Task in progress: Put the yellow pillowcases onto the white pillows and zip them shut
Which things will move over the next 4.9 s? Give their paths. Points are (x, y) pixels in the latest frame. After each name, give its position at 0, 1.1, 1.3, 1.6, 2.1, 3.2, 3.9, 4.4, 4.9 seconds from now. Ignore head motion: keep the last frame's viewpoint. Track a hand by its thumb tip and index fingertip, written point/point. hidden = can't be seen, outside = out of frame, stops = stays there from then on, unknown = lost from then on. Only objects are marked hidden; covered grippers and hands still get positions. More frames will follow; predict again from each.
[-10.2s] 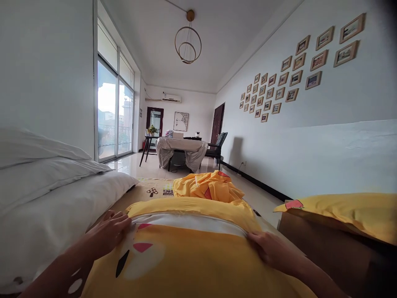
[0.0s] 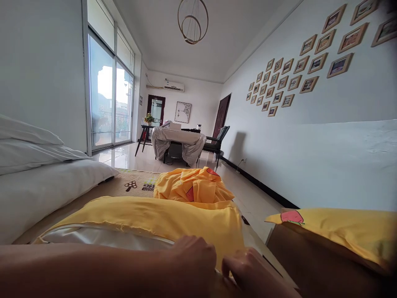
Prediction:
white pillow in yellow pillowcase: (152, 238) (152, 238) (151, 239) (150, 239) (148, 240) (157, 252) (159, 257) (151, 259) (127, 265)
left hand: (207, 278)/(202, 270) (189, 268)/(187, 270) (190, 274)/(187, 274) (187, 278)/(185, 278) (191, 284)/(191, 276) (167, 262)/(170, 258) (159, 246)/(156, 253) (138, 244)/(139, 252) (109, 240)/(108, 248)
right hand: (232, 272)/(233, 286) (205, 269)/(199, 271) (205, 266)/(199, 271) (206, 264)/(200, 275) (206, 265)/(203, 274) (202, 271)/(198, 277) (201, 270)/(198, 277) (196, 265)/(197, 276) (178, 267)/(185, 272)

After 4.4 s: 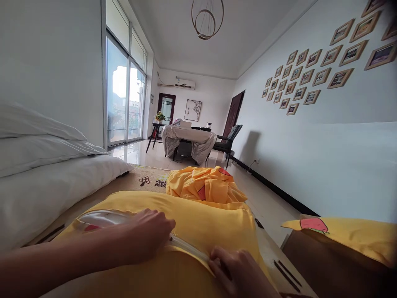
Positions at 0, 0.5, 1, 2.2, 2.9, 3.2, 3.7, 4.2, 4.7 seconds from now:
white pillow in yellow pillowcase: (171, 250) (149, 253) (145, 243) (159, 226) (144, 212) (179, 222) (180, 220) stops
left hand: (160, 235)/(161, 242) (134, 229)/(133, 235) (133, 214)/(133, 225) (106, 225)/(103, 231) (110, 195)/(120, 201) (127, 217)/(133, 221) (137, 217)/(132, 226) (133, 223)/(128, 232) (129, 221)/(122, 227)
right hand: (213, 261)/(213, 271) (195, 261)/(202, 266) (154, 230)/(146, 227) (139, 229)/(142, 237) (152, 197)/(153, 227) (151, 220)/(152, 237) (150, 220)/(154, 235) (149, 227)/(144, 220) (151, 230)/(143, 231)

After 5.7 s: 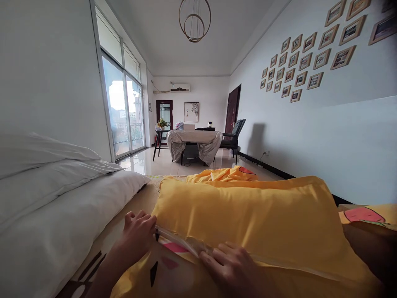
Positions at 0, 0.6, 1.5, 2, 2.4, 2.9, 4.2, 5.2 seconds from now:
left hand: (151, 225)/(153, 235) (146, 224)/(146, 235) (150, 227)/(144, 234) (147, 227)/(145, 235) (147, 226)/(146, 236) (151, 239)/(161, 231) (175, 223)/(169, 235) (172, 243)/(161, 239)
right hand: (209, 254)/(203, 260) (209, 254)/(204, 260) (209, 255)/(203, 259) (210, 255)/(203, 260) (210, 255)/(202, 261) (208, 254)/(205, 258) (210, 249)/(210, 257) (252, 250)/(245, 259)

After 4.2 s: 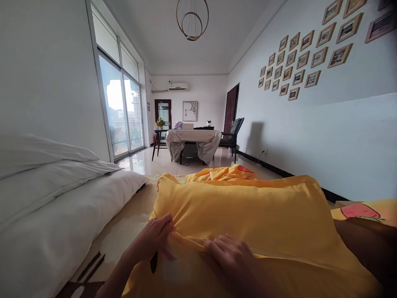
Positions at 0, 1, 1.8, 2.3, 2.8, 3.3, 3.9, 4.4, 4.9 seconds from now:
white pillow in yellow pillowcase: (238, 238) (232, 237) (233, 238) (232, 238) (232, 238) (231, 238) (230, 239) (223, 244) (235, 252)
left hand: (173, 222)/(167, 235) (170, 242)/(159, 239) (172, 242)/(160, 239) (171, 241)/(160, 238) (171, 242)/(158, 238) (177, 232)/(159, 238) (178, 230)/(161, 236) (178, 227)/(162, 236) (175, 256)/(166, 249)
right hand: (208, 248)/(208, 256) (250, 247)/(243, 257) (240, 241)/(245, 254) (239, 240)/(246, 254) (240, 241)/(247, 255) (223, 240)/(233, 250) (213, 228)/(217, 240) (255, 242)/(253, 232) (270, 244)/(278, 258)

